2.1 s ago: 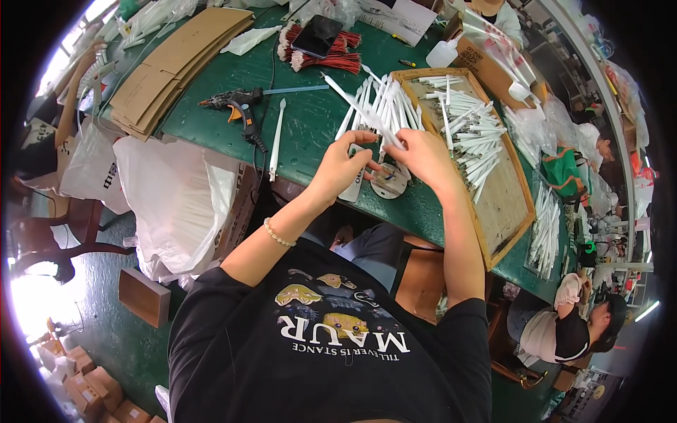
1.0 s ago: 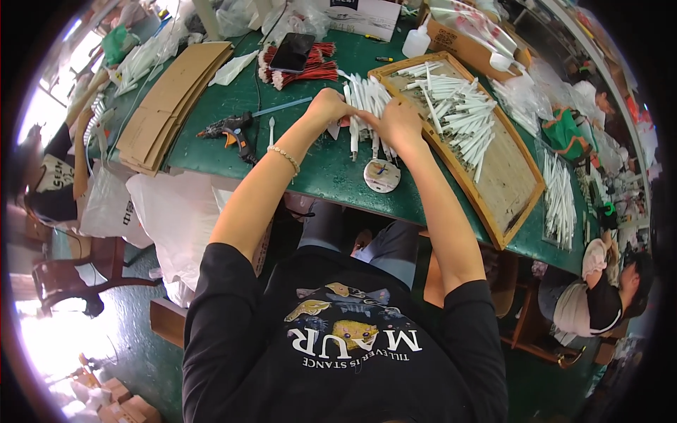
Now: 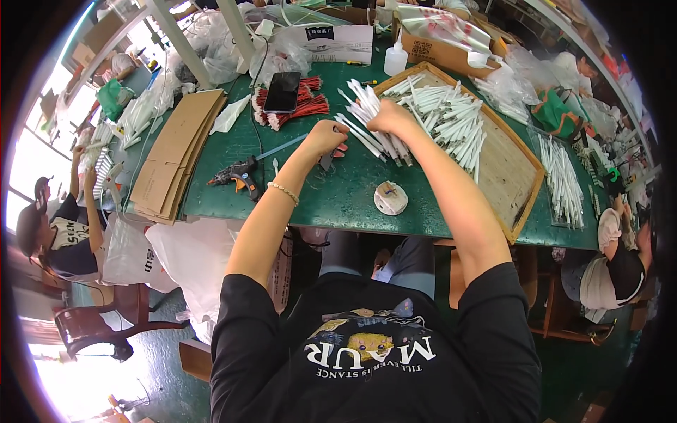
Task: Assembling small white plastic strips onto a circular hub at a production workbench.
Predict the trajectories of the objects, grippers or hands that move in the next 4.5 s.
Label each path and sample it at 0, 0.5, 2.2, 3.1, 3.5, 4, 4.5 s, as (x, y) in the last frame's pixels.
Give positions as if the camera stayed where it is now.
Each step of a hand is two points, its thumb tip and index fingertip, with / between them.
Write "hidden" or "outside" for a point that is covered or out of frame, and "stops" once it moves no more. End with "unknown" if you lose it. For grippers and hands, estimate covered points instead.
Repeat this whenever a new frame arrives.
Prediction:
small white remote control: (327, 160) (321, 161) (322, 202) (330, 199) (335, 193) (335, 196) (331, 198)
large bundle of white candle sticks: (381, 122) (510, 109) (563, 179) stops
small bunch of white candle sticks: (362, 136) (362, 136) (362, 136) (362, 136) (359, 134) (361, 137) (384, 108)
left hand: (346, 136)/(349, 130) (344, 140)/(347, 135) (336, 175)/(334, 165) (343, 172)/(342, 163) (344, 166)/(343, 157) (342, 167)/(343, 159) (335, 166)/(337, 158)
right hand: (374, 126)/(381, 115) (493, 104)/(490, 98) (541, 151)/(551, 145) (444, 131)/(440, 120) (360, 113)/(360, 116) (366, 140)/(387, 134) (408, 127)/(407, 117)

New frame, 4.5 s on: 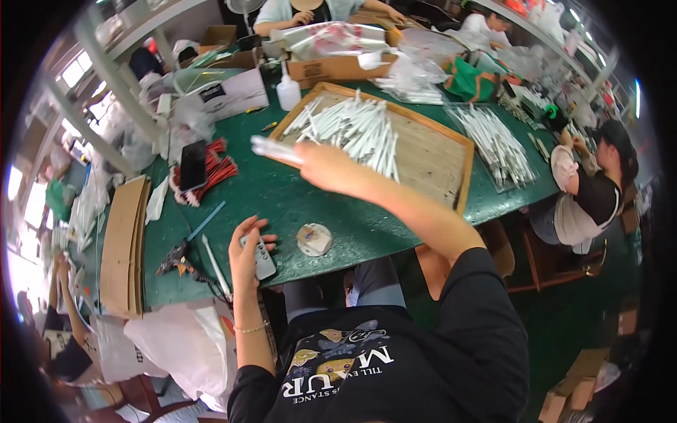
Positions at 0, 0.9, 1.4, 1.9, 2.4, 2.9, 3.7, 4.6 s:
small bunch of white candle sticks: (284, 153) (504, 149) hidden hidden hidden hidden hidden hidden
handful of white candle sticks: (381, 148) (381, 148) (381, 148) (381, 148) (387, 153) (404, 141) (441, 119) (443, 153)
right hand: (312, 164)/(308, 154) (503, 118)/(503, 116) (353, 145)/(364, 137) (367, 132)/(375, 135) (373, 140)/(394, 144) (393, 138)/(400, 136) (432, 120)/(442, 105) (438, 141)/(443, 133)

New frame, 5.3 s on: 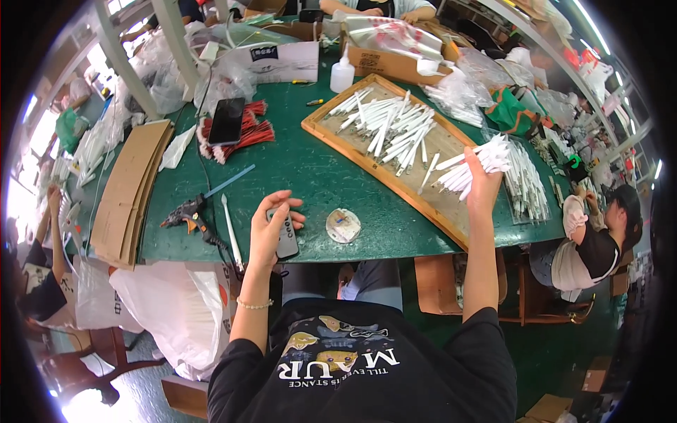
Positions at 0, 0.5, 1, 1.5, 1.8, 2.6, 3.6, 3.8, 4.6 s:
small white remote control: (285, 235) (299, 231) (314, 228) (329, 224) (309, 238) (314, 241) stops
handful of white candle sticks: (475, 166) (394, 184) (391, 187) (397, 188) (382, 187) (368, 182) (360, 176) (354, 157) (367, 172)
single white candle stick: hidden hidden hidden (370, 196) (360, 190) (350, 187) (346, 184) (344, 165) (310, 157)
left hand: (285, 202)/(289, 193) (345, 226)/(344, 210) (343, 214)/(335, 197) (348, 222)/(348, 215) (314, 213)/(310, 200) (316, 218)/(312, 203) (318, 222)/(316, 208) stops
right hand: (469, 152)/(478, 147) (380, 178)/(390, 178) (376, 173)/(391, 162) (383, 182)/(385, 171) (366, 182)/(369, 176) (353, 180)/(355, 177) (345, 177)/(349, 173) (341, 153)/(350, 148) (348, 164)/(358, 162)

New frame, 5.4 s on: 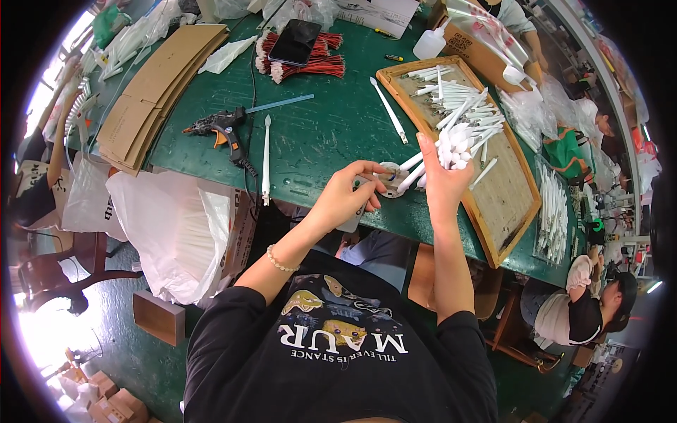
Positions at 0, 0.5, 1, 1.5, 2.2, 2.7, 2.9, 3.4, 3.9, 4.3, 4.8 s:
small white remote control: (353, 208) (354, 204) (355, 201) (356, 197) (357, 205) (354, 208) (354, 207) (355, 207) (354, 206) (354, 206) (366, 228)
handful of white candle sticks: (446, 154) (445, 155) (450, 160) (447, 161) (442, 156) (442, 156) (441, 155) (442, 154) (444, 152) (438, 124) (454, 153)
single white candle stick: (418, 158) (419, 162) (425, 161) (418, 161) (414, 157) (414, 159) (412, 159) (410, 160) (409, 160) (369, 121) (369, 121)
left hand: (374, 183)/(381, 171) (402, 161)/(403, 155) (415, 173)/(412, 165) (376, 169)/(373, 154) (370, 180)/(369, 169) (369, 183)/(369, 171) (369, 183)/(368, 171) (369, 183)/(366, 169) (369, 182)/(367, 170) (369, 181)/(371, 170) (400, 202)/(398, 203)
right hand: (424, 135)/(432, 143) (422, 144)/(430, 146) (434, 141)/(442, 144) (424, 147)/(433, 152) (419, 146)/(424, 150) (419, 146)/(424, 149) (416, 149)/(424, 148) (418, 147)/(423, 152) (418, 145)/(424, 149) (418, 105)/(430, 98) (430, 142)/(439, 140)

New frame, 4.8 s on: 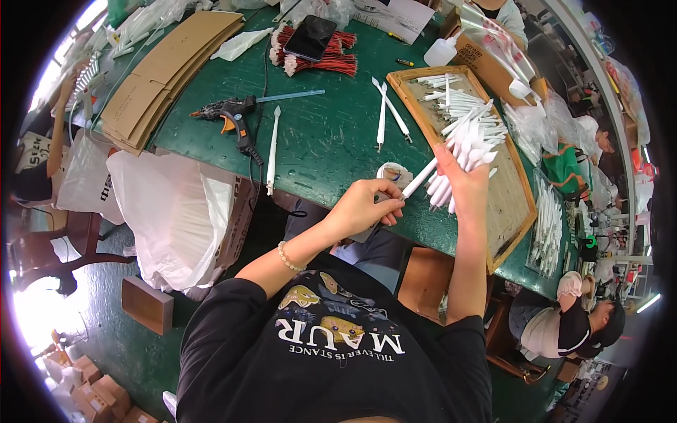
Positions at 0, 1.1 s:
small white remote control: (367, 225) (364, 205)
left hand: (402, 202)/(399, 203) (377, 181)/(376, 170)

